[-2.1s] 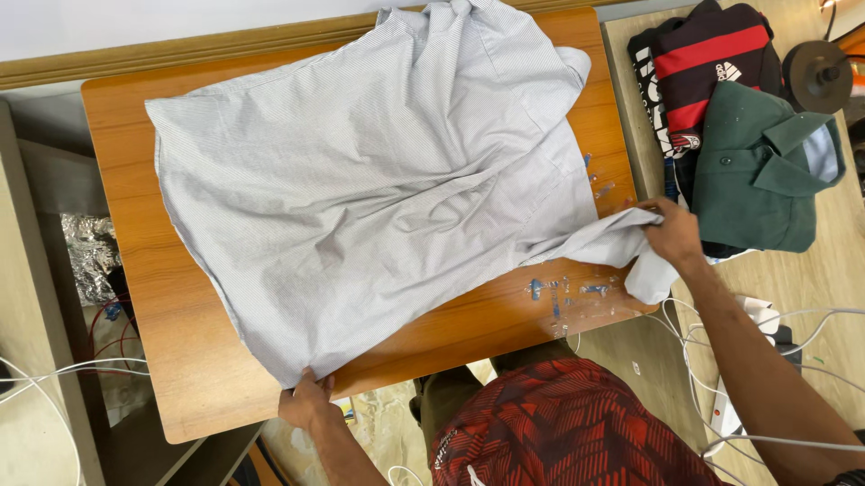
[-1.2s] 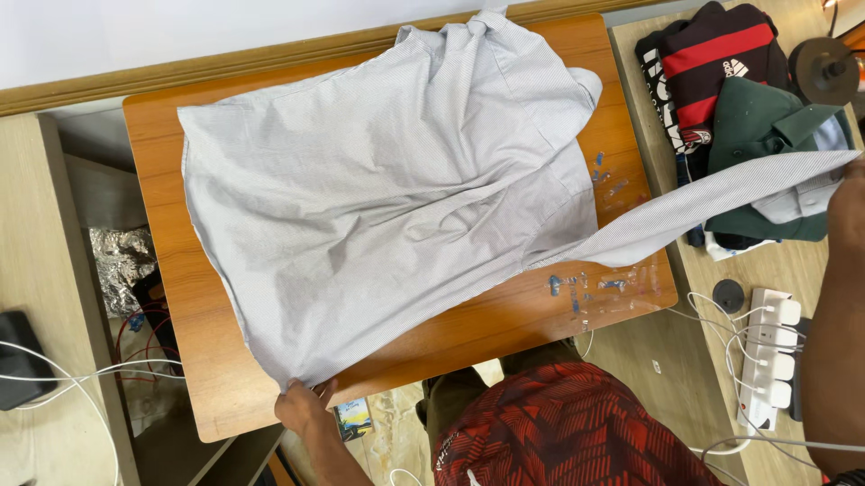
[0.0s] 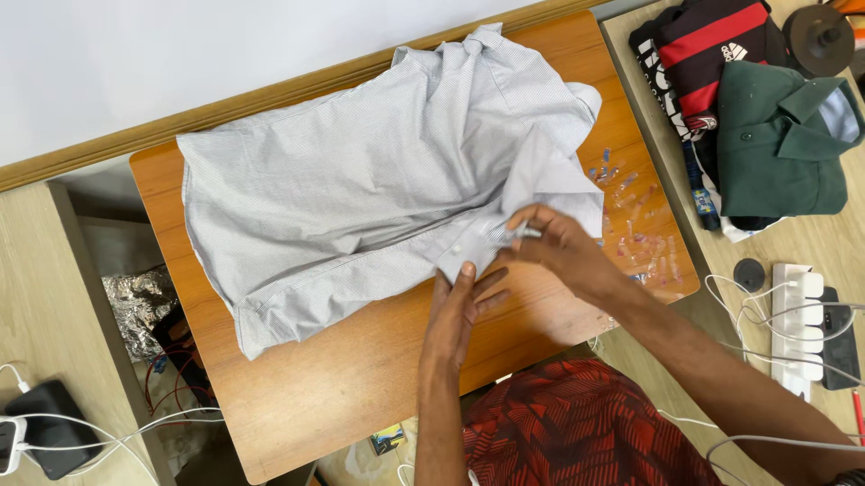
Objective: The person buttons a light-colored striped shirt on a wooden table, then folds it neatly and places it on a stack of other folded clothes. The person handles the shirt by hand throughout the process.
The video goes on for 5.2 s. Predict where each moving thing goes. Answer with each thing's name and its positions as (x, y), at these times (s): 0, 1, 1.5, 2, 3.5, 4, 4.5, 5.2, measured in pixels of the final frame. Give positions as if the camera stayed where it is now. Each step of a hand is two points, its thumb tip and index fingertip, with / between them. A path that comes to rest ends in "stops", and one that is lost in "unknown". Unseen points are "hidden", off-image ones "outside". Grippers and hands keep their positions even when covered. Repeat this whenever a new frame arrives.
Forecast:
light striped button-up shirt: (392, 189) (368, 194) (369, 200) (371, 205) (393, 200) (420, 161) (454, 221) (443, 239)
left hand: (466, 266)/(460, 248) (318, 310)/(287, 284) (228, 340)/(242, 343) (229, 350)/(239, 343) (231, 301)/(232, 301) (178, 234)/(181, 223) (310, 329)/(305, 309) (306, 375)/(269, 397)
right hand: (517, 247)/(510, 233) (549, 232)/(557, 203) (561, 213)/(557, 213) (567, 175)/(558, 186) (603, 145)/(596, 138) (684, 103)/(670, 95) (676, 200)/(663, 191) (624, 269)/(650, 296)

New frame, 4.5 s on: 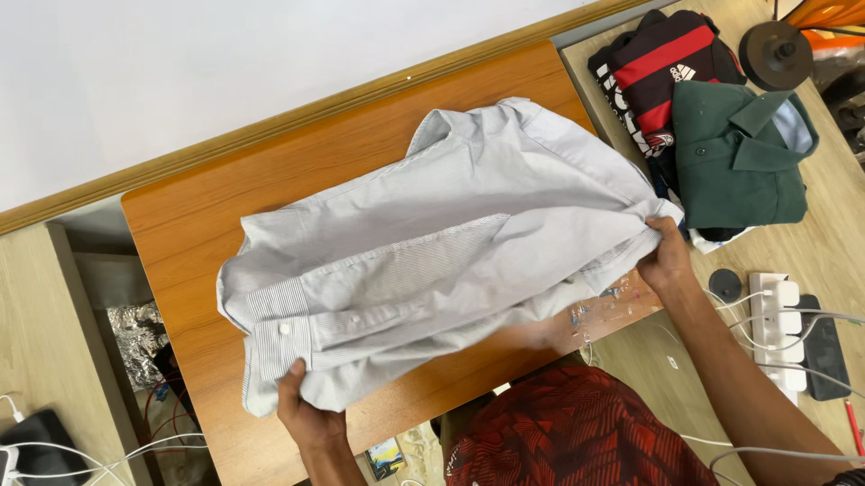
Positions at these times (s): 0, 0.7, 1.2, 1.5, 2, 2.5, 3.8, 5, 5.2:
light striped button-up shirt: (439, 250) (432, 267) (439, 274) (435, 270) (441, 272) (439, 269) (428, 269) (439, 261) (437, 265)
left hand: (300, 363)/(296, 343) (300, 409)/(264, 433) (379, 236)/(365, 225) (396, 209)/(382, 185) (410, 190)/(404, 199) (397, 177)/(391, 166) (450, 320)/(430, 287) (326, 370)/(325, 368) (326, 364)/(314, 355)
right hand: (650, 220)/(638, 212) (607, 288)/(635, 313) (530, 294)/(531, 286) (524, 299)/(527, 285) (523, 300)/(529, 289) (520, 300)/(527, 286) (512, 293)/(505, 267) (553, 249)/(558, 243) (549, 250)/(553, 243)

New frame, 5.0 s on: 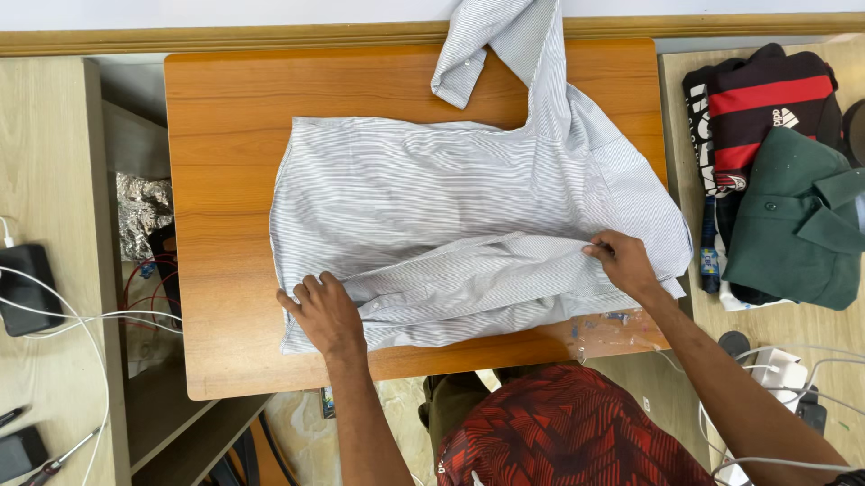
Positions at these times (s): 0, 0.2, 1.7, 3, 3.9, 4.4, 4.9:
light striped button-up shirt: (466, 229) (463, 232) (466, 221) (462, 210) (467, 208) (463, 235) (470, 236)
left hand: (329, 296)/(329, 294) (330, 291)/(322, 279) (393, 267)/(368, 246) (438, 98)/(416, 79) (591, 227)/(581, 229) (588, 330)/(580, 323) (568, 246)/(548, 243)
right hand: (587, 252)/(594, 248) (585, 251)/(590, 245) (612, 269)/(605, 248) (553, 284)/(544, 266) (625, 210)/(609, 205) (575, 278)/(569, 256) (617, 244)/(603, 217)

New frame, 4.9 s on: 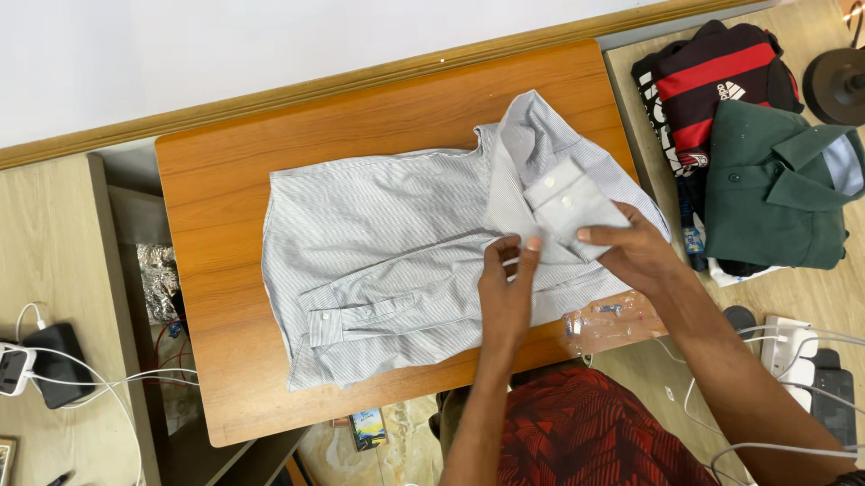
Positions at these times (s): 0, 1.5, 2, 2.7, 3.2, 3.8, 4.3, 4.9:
light striped button-up shirt: (446, 250) (469, 236) (455, 247) (456, 256) (448, 258) (450, 258) (462, 253) (467, 252)
left hand: (534, 245)/(520, 244) (348, 231)/(340, 194) (313, 224)/(313, 215) (463, 291)/(442, 262) (551, 286)/(484, 250) (450, 366)/(458, 355) (383, 332)/(374, 317) (330, 280)/(316, 287)
right hand: (586, 235)/(571, 210) (807, 245)/(777, 240) (843, 279)/(822, 280) (651, 223)/(636, 212) (574, 220)/(537, 226) (597, 179)/(617, 167) (564, 242)/(570, 206) (535, 262)/(544, 226)

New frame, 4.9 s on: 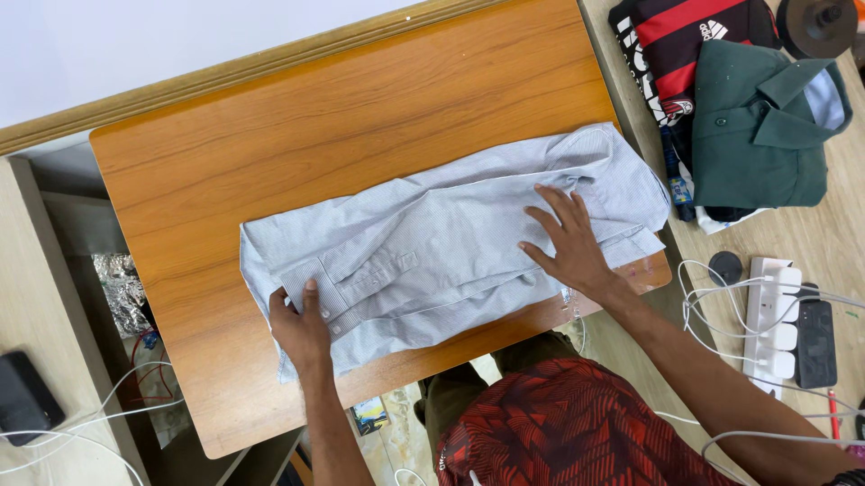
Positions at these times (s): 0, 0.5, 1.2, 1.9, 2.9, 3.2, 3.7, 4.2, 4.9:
light striped button-up shirt: (453, 243) (450, 241) (454, 248) (451, 242) (462, 246) (461, 242) (432, 244) (425, 240) (423, 236)
left hand: (311, 284)/(298, 291) (314, 297)/(302, 269) (370, 323)/(344, 284) (361, 324)/(334, 288) (325, 362)/(317, 376) (345, 359)/(337, 367) (309, 357)/(300, 355) (328, 359)/(314, 357) (285, 343)/(257, 355)
right hand: (522, 248)/(530, 210) (522, 258)/(522, 218) (519, 276)/(525, 228) (546, 216)/(571, 167) (534, 270)/(572, 205) (535, 266)/(568, 201) (523, 266)/(542, 210) (513, 265)/(524, 209) (492, 288)/(480, 239)

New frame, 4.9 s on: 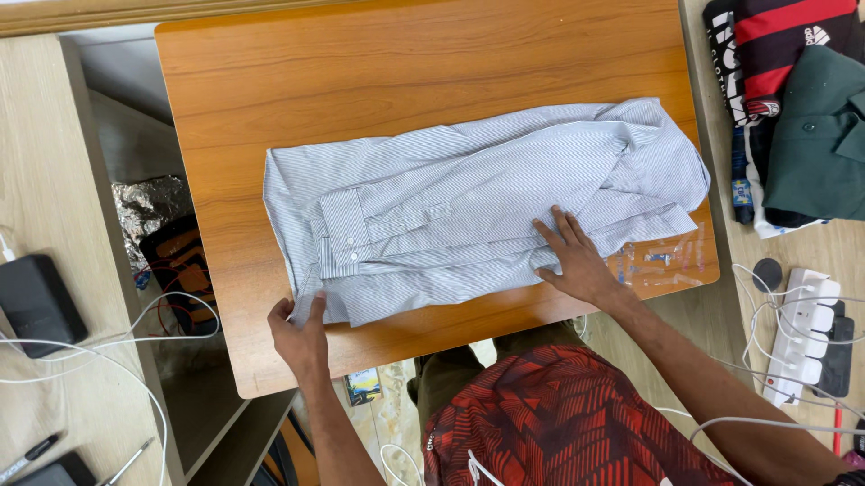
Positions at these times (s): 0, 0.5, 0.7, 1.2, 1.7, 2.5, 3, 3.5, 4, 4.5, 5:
light striped button-up shirt: (482, 208) (474, 207) (472, 209) (479, 207) (502, 202) (504, 207) (507, 207) (510, 206) (551, 183) (555, 190) (558, 191)
left hand: (322, 294)/(286, 303) (329, 257)/(294, 262) (323, 254)/(297, 266) (347, 242)/(318, 225) (465, 264)/(446, 212) (488, 265)/(459, 231) (404, 282)/(360, 274) (391, 248)/(363, 253) (519, 230)/(483, 210) (525, 231)/(511, 204) (547, 259)/(524, 203)
right hand: (539, 272)/(537, 221) (532, 283)/(538, 234) (533, 287)/(537, 238) (536, 284)/(536, 236) (554, 273)/(545, 244) (559, 272)/(548, 250) (561, 278)/(547, 256) (563, 277)/(550, 255) (572, 253)/(551, 229) (561, 254)/(558, 231) (561, 249)/(567, 227)

